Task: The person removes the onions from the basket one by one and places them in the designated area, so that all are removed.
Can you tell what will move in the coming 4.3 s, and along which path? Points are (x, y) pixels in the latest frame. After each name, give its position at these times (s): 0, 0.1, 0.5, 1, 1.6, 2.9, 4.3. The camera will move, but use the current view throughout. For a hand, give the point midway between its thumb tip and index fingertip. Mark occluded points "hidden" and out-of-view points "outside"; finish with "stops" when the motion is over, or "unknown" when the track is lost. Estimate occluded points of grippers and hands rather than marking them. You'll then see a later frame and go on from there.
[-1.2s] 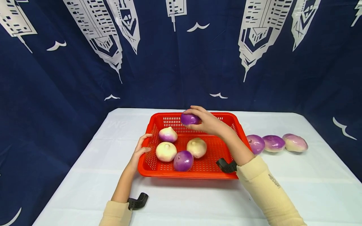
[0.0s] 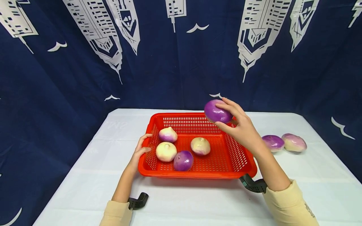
purple onion: (218, 112) (223, 113) (238, 120) (255, 135) (267, 151) (264, 164) (268, 163)
right hand: (220, 114) (225, 116) (240, 124) (257, 139) (270, 152) (264, 163) (264, 158)

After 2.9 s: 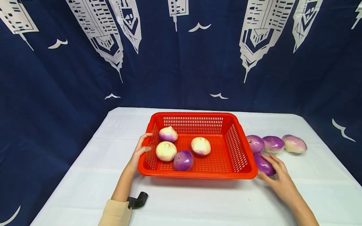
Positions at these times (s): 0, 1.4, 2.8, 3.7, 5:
right hand: (264, 164) (265, 159) (223, 141) (206, 137) (201, 140)

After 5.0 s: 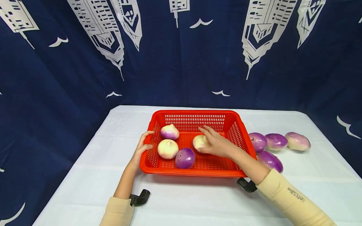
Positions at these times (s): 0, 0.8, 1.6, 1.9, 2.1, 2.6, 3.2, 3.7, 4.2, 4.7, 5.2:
white onion with purple patch: (202, 144) (201, 144) (200, 145) (201, 144) (201, 143) (204, 136) (213, 133) (230, 137) (254, 141) (285, 149) (292, 159)
right hand: (203, 138) (201, 146) (200, 146) (200, 145) (201, 144) (204, 138) (214, 135) (231, 140) (255, 145) (287, 148) (295, 155)

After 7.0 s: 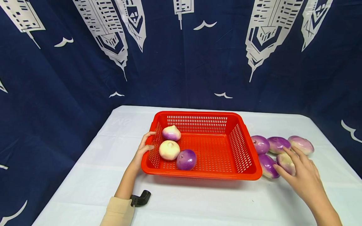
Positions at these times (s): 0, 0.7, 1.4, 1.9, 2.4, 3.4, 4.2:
right hand: (283, 156) (240, 151) (202, 149) (189, 150) (182, 152) (183, 160) (183, 155)

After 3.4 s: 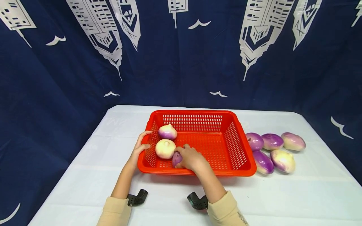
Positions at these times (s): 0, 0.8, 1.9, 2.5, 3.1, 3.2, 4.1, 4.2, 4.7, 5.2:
round purple onion: (181, 159) (181, 154) (188, 137) (200, 136) (217, 138) (221, 138) (262, 143) (267, 144) (296, 149) (303, 153)
right hand: (179, 159) (179, 153) (187, 139) (201, 140) (219, 142) (222, 142) (264, 146) (269, 145) (297, 148) (306, 150)

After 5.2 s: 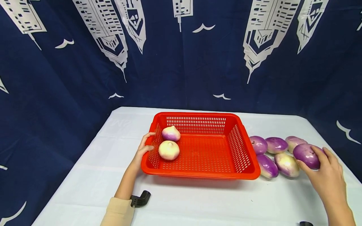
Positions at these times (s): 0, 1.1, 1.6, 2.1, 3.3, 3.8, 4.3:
round purple onion: (308, 156) (311, 166) (321, 174) stops
right hand: (311, 153) (315, 160) (313, 158) (303, 154) (258, 142) (241, 134) (234, 128)

